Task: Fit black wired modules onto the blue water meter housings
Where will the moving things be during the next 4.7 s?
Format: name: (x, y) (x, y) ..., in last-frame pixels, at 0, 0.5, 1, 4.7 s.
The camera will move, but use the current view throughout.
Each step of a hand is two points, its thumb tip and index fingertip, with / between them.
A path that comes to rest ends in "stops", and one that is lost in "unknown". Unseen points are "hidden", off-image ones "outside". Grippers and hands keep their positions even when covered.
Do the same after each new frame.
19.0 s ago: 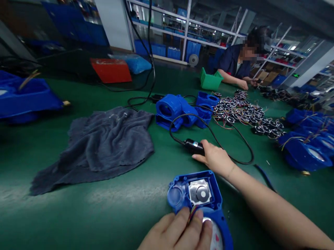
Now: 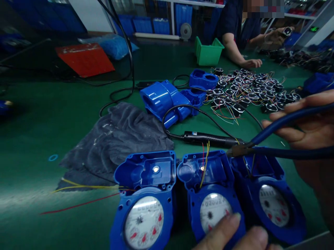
blue-handled cutting pliers: hidden hidden (140, 165) outside
blue water meter housing: (146, 205) (149, 214) (151, 225) hidden

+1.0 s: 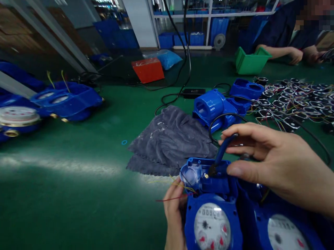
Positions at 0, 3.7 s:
blue-handled cutting pliers: (222, 154) outside
right hand: (227, 171)/(224, 138) outside

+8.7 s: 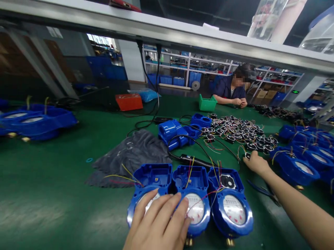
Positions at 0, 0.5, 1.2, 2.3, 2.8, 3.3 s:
black wired module: (248, 156) (245, 153) (202, 187) hidden (273, 199) (246, 192)
left hand: (182, 219)/(188, 203) (193, 192)/(203, 183) (179, 193)/(191, 189) (191, 179)/(186, 178) (188, 179)/(185, 182) (189, 181)/(188, 173)
right hand: (245, 157)/(251, 157) (242, 156)/(247, 155) (206, 201)/(200, 184) unknown

